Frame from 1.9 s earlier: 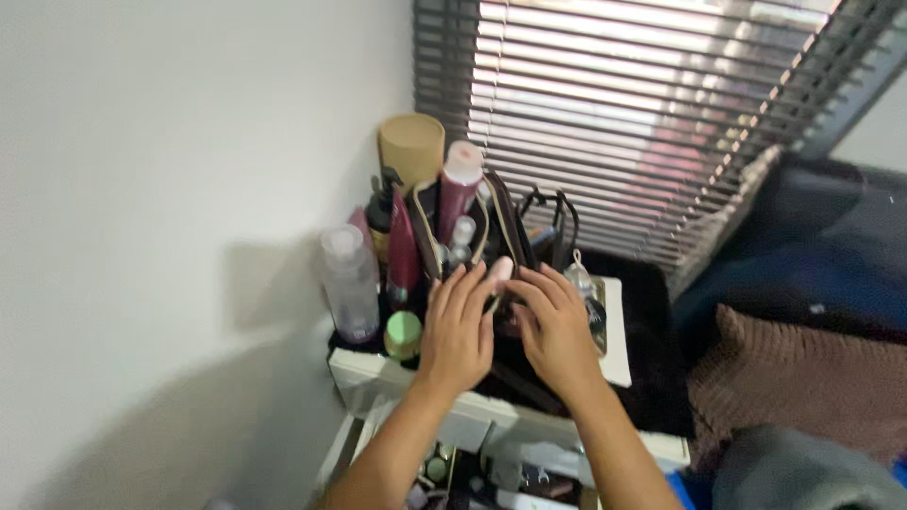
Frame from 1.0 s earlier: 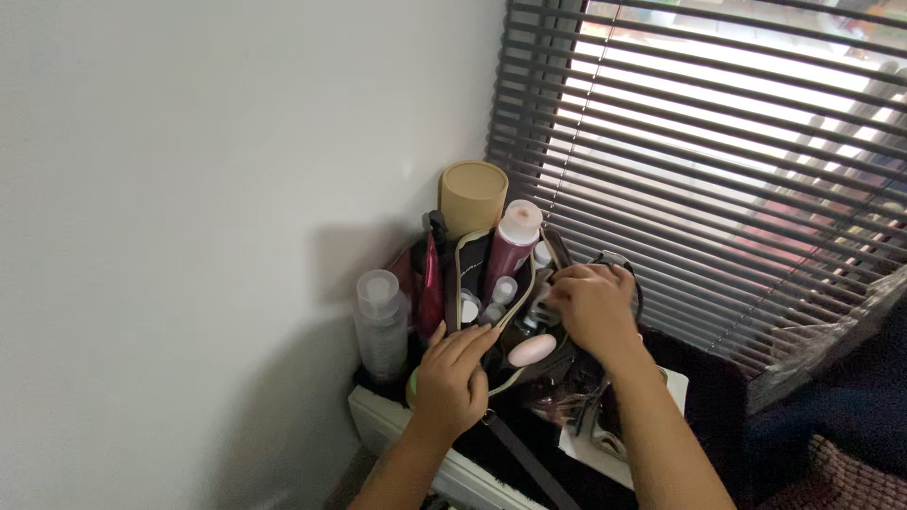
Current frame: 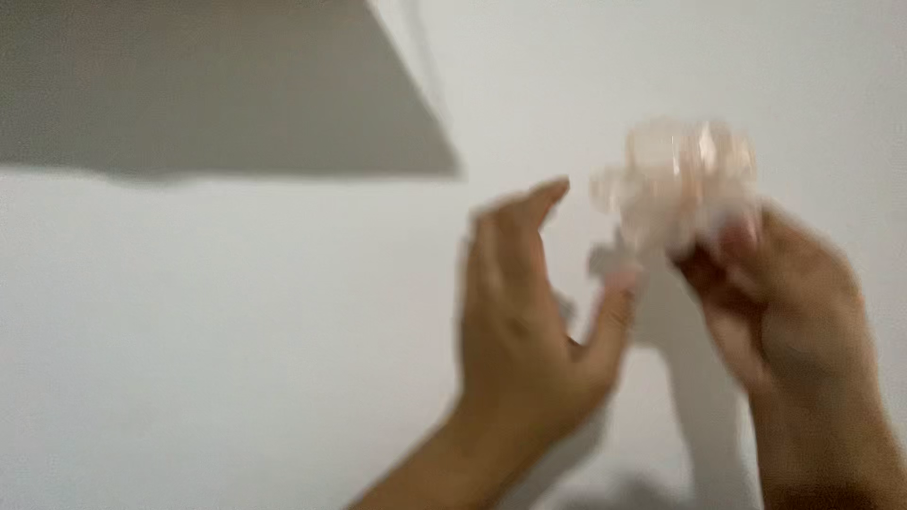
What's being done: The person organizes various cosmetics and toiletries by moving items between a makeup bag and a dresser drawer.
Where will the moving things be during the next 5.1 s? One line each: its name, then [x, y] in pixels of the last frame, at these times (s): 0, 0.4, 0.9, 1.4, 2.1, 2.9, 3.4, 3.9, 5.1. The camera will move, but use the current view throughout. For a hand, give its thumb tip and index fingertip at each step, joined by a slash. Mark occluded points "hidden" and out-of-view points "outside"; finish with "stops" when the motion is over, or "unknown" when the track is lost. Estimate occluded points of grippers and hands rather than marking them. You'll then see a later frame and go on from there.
translucent pink hair claw clip: [677, 187] [688, 64] hidden hidden hidden hidden hidden hidden hidden
left hand: [625, 276]/[553, 199] [562, 151]/[528, 47] [611, 212]/[603, 112] [676, 251]/[653, 162] outside outside outside outside outside
right hand: [746, 220]/[709, 209] [748, 33]/[732, 57] [733, 51]/[695, 99] [731, 92]/[714, 140] outside outside outside outside outside

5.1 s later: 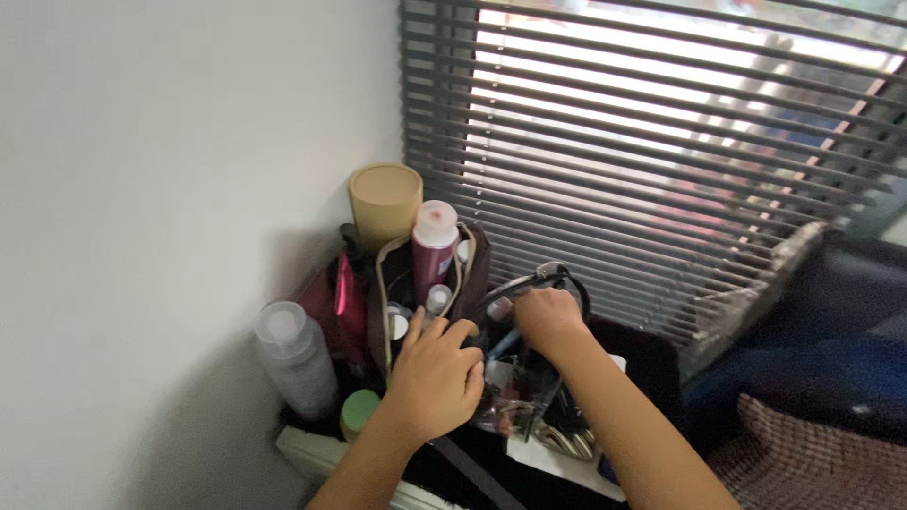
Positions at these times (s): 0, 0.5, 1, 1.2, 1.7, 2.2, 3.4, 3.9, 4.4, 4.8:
slim light blue cosmetic stick: [503, 344] [520, 302] [501, 359] [506, 346] [519, 312] [553, 300] [603, 435] [500, 361] [470, 367] hidden
clear pouch with black trim: [524, 361] [515, 339] [510, 333] [510, 334] [511, 343] [515, 356] [517, 381] [508, 381] [496, 360] [490, 361]
left hand: [478, 369]/[472, 371] [476, 378]/[475, 375] [487, 397]/[491, 394] [483, 400]/[488, 394] [483, 399]/[487, 396] [482, 402]/[484, 396] [474, 378]/[474, 368] [457, 394]/[468, 380] [444, 379]/[450, 366] [442, 382]/[459, 368]
right hand: [525, 322]/[528, 320] [527, 301]/[529, 290] [512, 348]/[512, 339] [516, 364]/[512, 353] [551, 311]/[532, 302] [588, 308]/[585, 294] [632, 450]/[622, 425] [524, 326]/[515, 322] [482, 299]/[495, 294] [494, 323]/[492, 314]

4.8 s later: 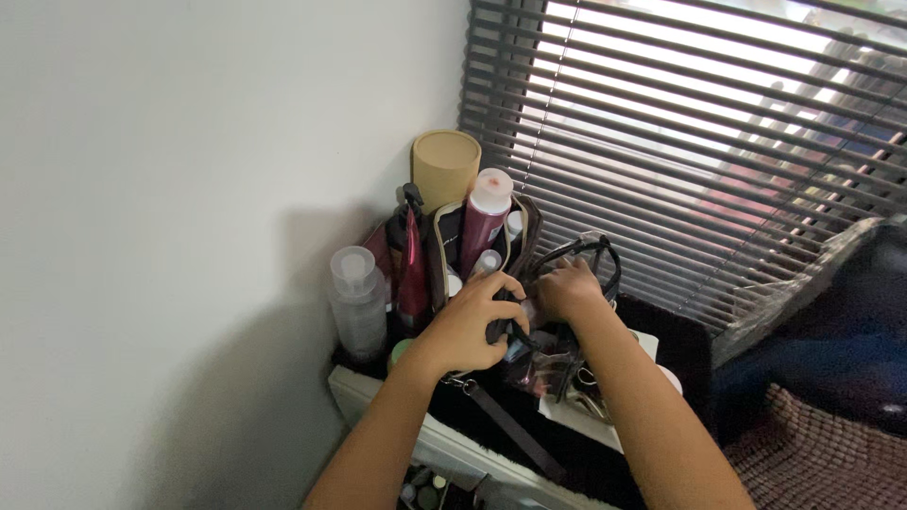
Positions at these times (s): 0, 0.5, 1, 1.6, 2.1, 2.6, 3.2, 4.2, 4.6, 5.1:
metal eyelash curler: [614, 390] [614, 390] [614, 390] [612, 394] outside hidden hidden hidden hidden hidden
small clear spray bottle: [486, 265] [486, 265] [486, 265] [486, 265] [486, 265] [486, 265] [486, 265] [530, 245] [629, 250] [625, 261]
brown makeup bag with beige zipper: [482, 280] [487, 284] [487, 290] [491, 287] [504, 286] [504, 286] [504, 286] [529, 292] [530, 279] [530, 279]
clear pouch with black trim: [556, 323] [567, 322] [564, 331] [586, 323] [586, 323] [586, 323] [586, 323] [586, 323] [609, 320] [590, 334]
left hand: [500, 344]/[518, 332] [508, 340]/[534, 320] [514, 350]/[551, 311] [515, 348]/[536, 307] outside outside [493, 364]/[501, 320] [495, 336]/[497, 307] [592, 344]/[590, 330] [613, 292]/[609, 295]
right hand: [540, 304]/[538, 295] [575, 354]/[565, 350] [616, 427]/[643, 426] [656, 419]/[666, 408] outside outside [554, 345]/[554, 332] [551, 247]/[542, 226] [638, 246]/[651, 226] [630, 271]/[631, 251]

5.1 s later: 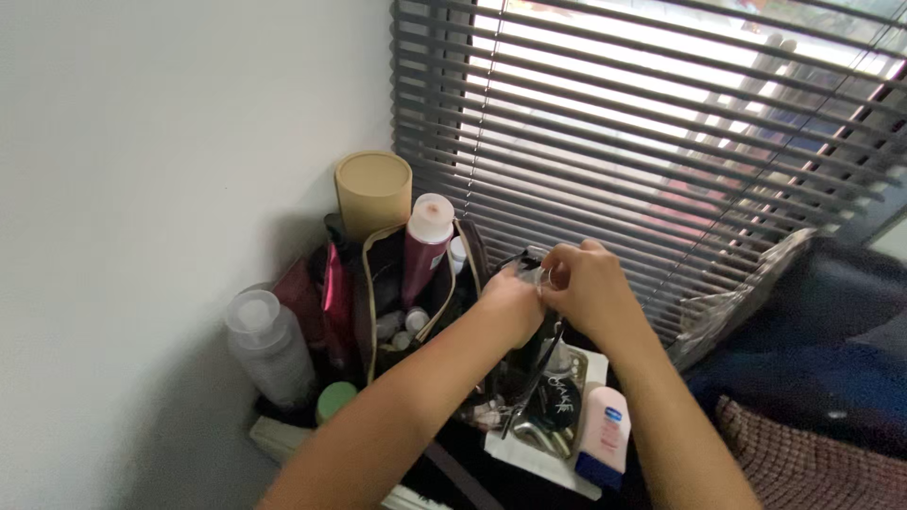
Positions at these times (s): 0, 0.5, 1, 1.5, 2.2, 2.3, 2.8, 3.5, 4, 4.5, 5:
brown makeup bag with beige zipper: [419, 312] [419, 312] [419, 312] [419, 312] [423, 314] [421, 316] [424, 320] [424, 320] [435, 326] [426, 326] [434, 325]
clear pouch with black trim: [516, 351] [516, 346] [501, 343] [500, 346] [509, 339] [508, 339] [514, 340] [495, 350] stops
left hand: [539, 304]/[537, 307] [491, 323]/[499, 308] [487, 313]/[488, 302] [496, 308]/[490, 300] [483, 314]/[482, 299] [473, 310]/[479, 296] [456, 333]/[480, 317] [389, 311]/[421, 280] [385, 363]/[409, 339] [362, 373]/[387, 347] [375, 365]/[392, 353]
right hand: [546, 286]/[546, 264] [557, 285]/[560, 264] [519, 292]/[510, 280] [529, 293]/[513, 279] [496, 305]/[495, 297] [494, 313]/[492, 299] [500, 313]/[492, 291] [502, 303]/[491, 299] [429, 313]/[426, 305] [416, 329]/[391, 298] [425, 325]/[393, 290]

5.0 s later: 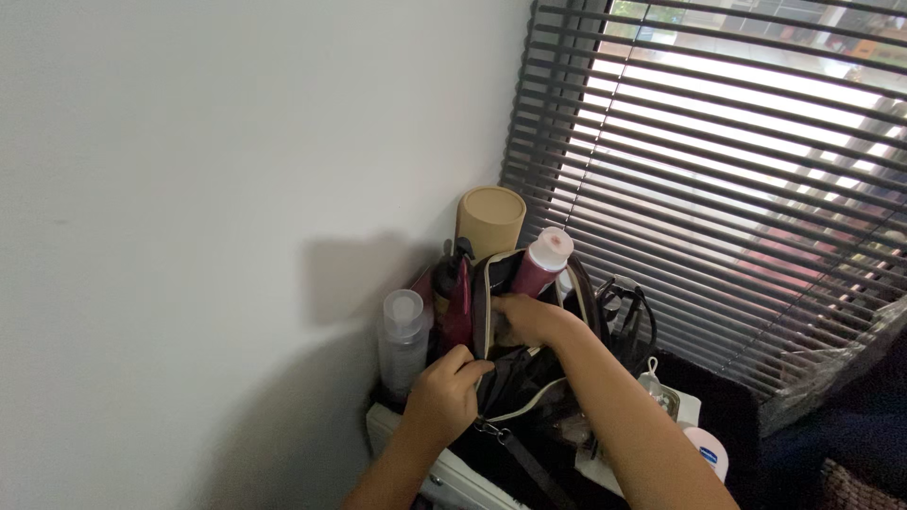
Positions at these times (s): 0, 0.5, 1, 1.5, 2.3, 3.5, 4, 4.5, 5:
bunch of small white and clear bottles: hidden [500, 334] [603, 290] [649, 280] [508, 337] [510, 325] stops
brown makeup bag with beige zipper: [530, 344] [529, 343] [545, 343] [528, 330] [531, 346] [528, 331] [530, 336] [529, 331] [529, 324]
left hand: [474, 374]/[489, 365] [473, 372]/[489, 361] [491, 367]/[500, 349] [564, 356]/[590, 338] [506, 368]/[504, 359] [528, 401]/[511, 343] [532, 403]/[515, 349] [516, 391]/[516, 339] [532, 387]/[544, 363]
right hand: [511, 347]/[483, 312] [506, 354]/[486, 330] [595, 309]/[589, 283] [640, 285]/[646, 266] [524, 339]/[491, 341] [538, 354]/[550, 342] [561, 318]/[554, 316] [655, 328]/[638, 316] [610, 465]/[615, 385]

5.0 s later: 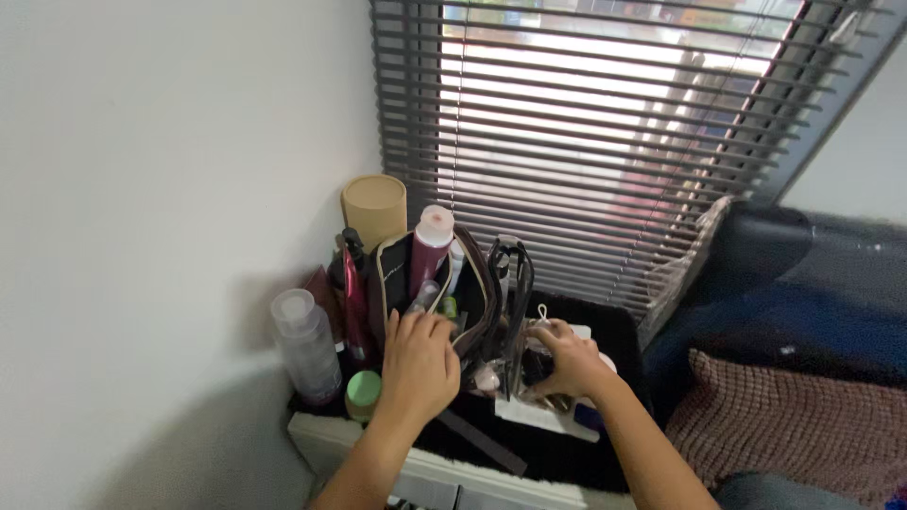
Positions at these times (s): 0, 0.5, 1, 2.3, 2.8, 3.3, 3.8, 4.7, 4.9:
pink Vaseline tube with blue cap: [595, 397] [595, 397] hidden [583, 302] [453, 297] [458, 290] [463, 282] stops
black compact and clear sponge case: [540, 360] [560, 282] [493, 323] hidden hidden hidden hidden hidden hidden
small jar with green lid: [364, 394] [364, 394] [364, 394] hidden hidden hidden [376, 380] [489, 461] [525, 508]
left hand: [448, 352]/[453, 328] [489, 333]/[495, 309] [474, 328]/[458, 324] [393, 352]/[402, 326] [395, 366]/[403, 332] [379, 357]/[404, 325] [394, 402]/[370, 365] [506, 479]/[492, 422] outside/[533, 475]
right hand: [535, 401]/[525, 332] [537, 301]/[550, 260] [487, 337]/[480, 322] [574, 282]/[601, 262] [455, 270]/[478, 259] [447, 277]/[466, 258] [478, 251]/[480, 242] [497, 430]/[507, 428] [529, 503]/[530, 484]

